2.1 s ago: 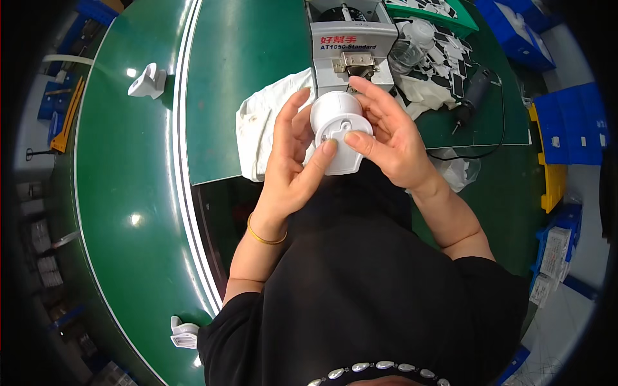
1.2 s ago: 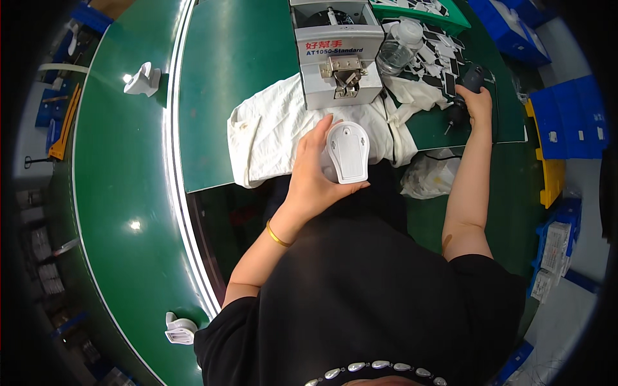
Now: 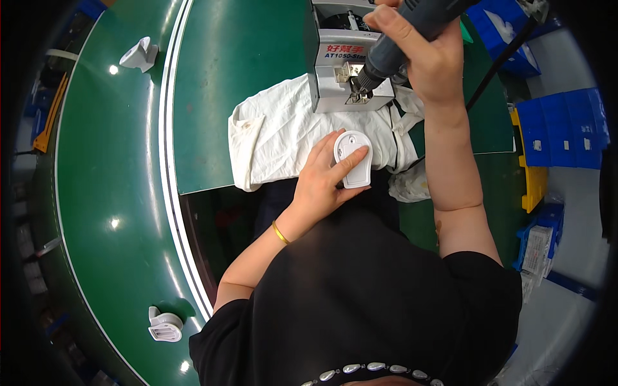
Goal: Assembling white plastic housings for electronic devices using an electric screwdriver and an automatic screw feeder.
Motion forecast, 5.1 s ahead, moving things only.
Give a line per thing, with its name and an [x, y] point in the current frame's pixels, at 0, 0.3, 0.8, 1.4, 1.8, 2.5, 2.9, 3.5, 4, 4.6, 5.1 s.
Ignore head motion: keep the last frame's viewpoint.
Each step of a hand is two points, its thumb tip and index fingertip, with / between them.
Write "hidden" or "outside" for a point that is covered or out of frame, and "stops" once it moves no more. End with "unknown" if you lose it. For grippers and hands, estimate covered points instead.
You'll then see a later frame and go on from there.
white plastic housing: [352, 158] [353, 158] [354, 159] [354, 160] [351, 160] [299, 154] [124, 118] [127, 107] stops
white plastic housing: [165, 325] [165, 325] [165, 325] [165, 325] [165, 325] [165, 325] [165, 325] [151, 287] [203, 279] [289, 147] [330, 136]
dark gray electric screwdriver: [410, 29] [439, 41] [450, 92] [438, 86] [434, 84] [460, 104] [459, 101] [465, 99] stops
white plastic battery cover: hidden hidden hidden hidden hidden hidden hidden [436, 81] [439, 79] [332, 200] [367, 156]
left hand: [359, 186]/[367, 149] [360, 184]/[367, 149] [358, 184]/[366, 148] [359, 185]/[366, 149] [357, 186]/[364, 150] [276, 168]/[267, 150] [143, 120]/[130, 131] [134, 266]/[122, 268] [186, 181]/[160, 163] [258, 138]/[251, 130] [314, 170]/[295, 160]
right hand: [377, 10]/outside [418, 32]/[422, 6] [387, 96]/[406, 64] [368, 97]/[386, 73] [368, 100]/[384, 58] [455, 88]/[458, 90] [458, 89]/[467, 88] [440, 83]/[446, 79] [438, 81]/[445, 77] [341, 200]/[334, 187] [379, 155]/[372, 141]

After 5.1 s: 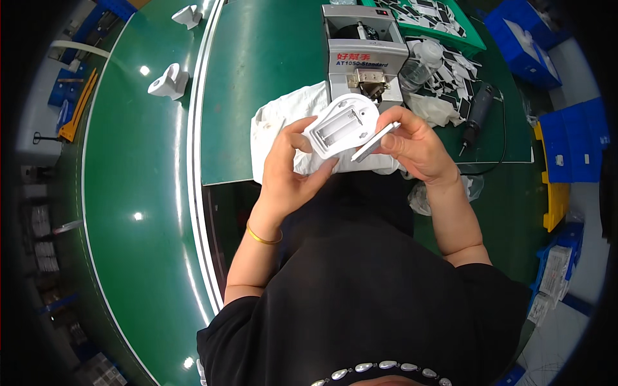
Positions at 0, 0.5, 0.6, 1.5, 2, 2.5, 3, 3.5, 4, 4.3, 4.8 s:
white plastic housing: [342, 126] [345, 151] [343, 151] [348, 170] [347, 161] [363, 170] [350, 177] [358, 170] [350, 179] [353, 176] [355, 174]
dark gray electric screwdriver: [478, 114] [478, 114] [478, 114] [478, 114] [478, 114] [478, 114] [474, 111] [477, 90] [393, 70] [390, 65] [400, 109]
white plastic battery cover: [375, 142] [384, 121] [375, 143] [350, 180] [350, 179] [366, 179] [352, 166] [362, 177] [352, 187] [354, 185] [356, 183]
left hand: [326, 157]/[308, 142] [354, 182]/[345, 121] [353, 179]/[341, 119] [355, 198]/[348, 134] [345, 176]/[321, 120] [372, 209]/[346, 132] [366, 199]/[338, 140] [360, 200]/[362, 160] [352, 208]/[359, 169] [355, 199]/[359, 165] [356, 198]/[360, 161]
right hand: [386, 140]/[379, 128] [389, 137]/[386, 119] [386, 143]/[383, 120] [357, 165]/[353, 140] [357, 168]/[357, 120] [389, 148]/[385, 117] [463, 104]/[484, 101] [492, 91]/[484, 56] [362, 57]/[402, 3] [362, 33]/[386, 3] [374, 112]/[388, 54]

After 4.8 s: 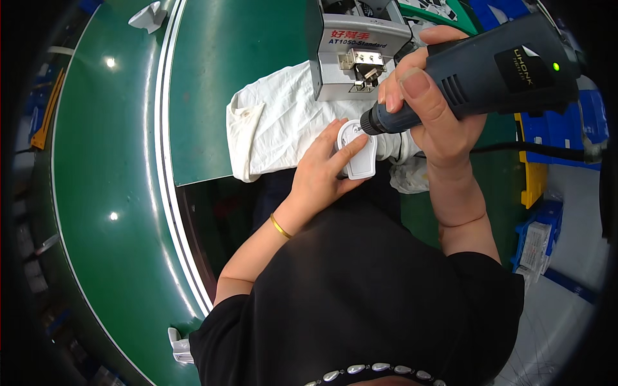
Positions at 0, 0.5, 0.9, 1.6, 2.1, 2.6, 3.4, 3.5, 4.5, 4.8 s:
white plastic housing: [356, 151] [355, 150] [354, 152] [364, 156] [370, 148] [369, 149] [367, 149] [368, 148] [360, 150] [360, 153]
dark gray electric screwdriver: [468, 79] [457, 75] [454, 85] [487, 86] [477, 103] stops
small off-white wiping cloth: [448, 110] [448, 110] [448, 110] [448, 110] [448, 110] [440, 96] [474, 87] [475, 84] [384, 175] [394, 164]
right hand: [414, 81]/[425, 27] [398, 85]/[411, 39] [386, 93]/[405, 48] [474, 67]/[478, 69] [462, 80]/[469, 78] [431, 105]/[442, 90] [466, 69]/[463, 60] [463, 64]/[462, 55] [384, 185]/[367, 177] [384, 184]/[369, 174]

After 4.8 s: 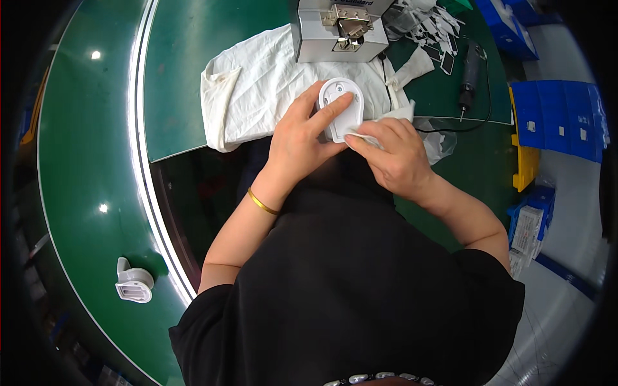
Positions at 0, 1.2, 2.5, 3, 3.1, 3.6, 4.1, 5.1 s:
white plastic housing: [341, 109] [303, 105] outside stops
white plastic housing: [134, 282] [134, 282] [119, 183] [364, 142] [359, 140] [340, 119] [344, 121] [339, 122]
white plastic battery cover: hidden hidden hidden hidden hidden hidden [441, 54] [353, 125]
small off-white wiping cloth: [381, 127] hidden [420, 55] [420, 55] [420, 55] [396, 49] [407, 73] [407, 73]
left hand: [343, 139]/[350, 98] [279, 120]/[286, 79] [102, 191]/[96, 171] [367, 184]/[389, 91] [363, 185]/[392, 103] [368, 166]/[337, 74] [372, 165]/[341, 73] [362, 162]/[332, 74]
right hand: [371, 150]/[353, 138] [324, 121]/[315, 72] [281, 170]/[268, 116] [386, 125]/[368, 86] [382, 118]/[368, 89] [409, 69]/[412, 58] [443, 68]/[448, 60] [364, 110]/[356, 80]

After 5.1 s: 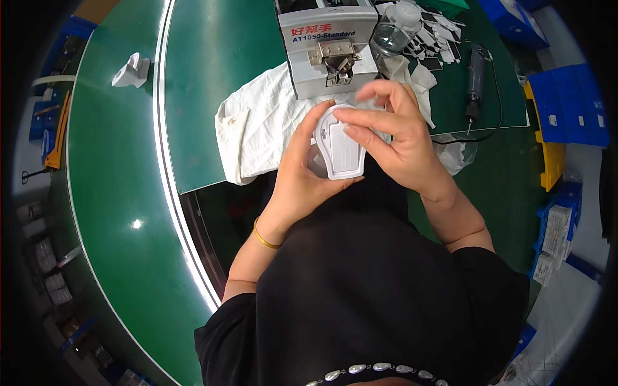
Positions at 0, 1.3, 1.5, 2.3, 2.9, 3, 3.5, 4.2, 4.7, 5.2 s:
white plastic housing: [339, 142] [328, 144] [329, 146] [328, 152] [331, 148] stops
dark gray electric screwdriver: [476, 80] [476, 80] [476, 80] [478, 84] outside outside [418, 2] [412, 60] [401, 56] [415, 45]
left hand: [359, 178]/[325, 101] [333, 148]/[313, 96] [334, 149]/[310, 95] [349, 179]/[310, 101] [342, 176]/[348, 135] [343, 175]/[347, 135] [348, 170]/[352, 136] stops
right hand: [353, 132]/[341, 108] [345, 137]/[338, 91] [342, 141]/[337, 96] [470, 76]/[476, 73] [387, 14]/outside [355, 11]/outside [361, 8]/outside [348, 74]/[358, 25] [337, 74]/[346, 25] [373, 51]/[377, 4]

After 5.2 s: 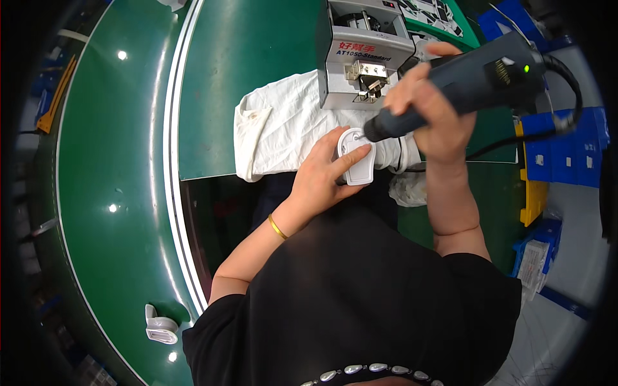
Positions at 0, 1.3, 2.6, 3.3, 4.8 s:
white plastic housing: [356, 156] [137, 102] [143, 70] stops
white plastic housing: [160, 326] [160, 326] [374, 148] [340, 157] [270, 152]
dark gray electric screwdriver: [456, 87] [478, 122] stops
left hand: [356, 182]/[369, 149] [155, 108]/[143, 115] [378, 187]/[372, 111] [370, 194]/[358, 128] [348, 180]/[319, 119]
right hand: [422, 83]/[431, 44] [470, 93]/[471, 87] [401, 157]/[397, 121] [435, 108]/[439, 97] [468, 175]/[466, 172]

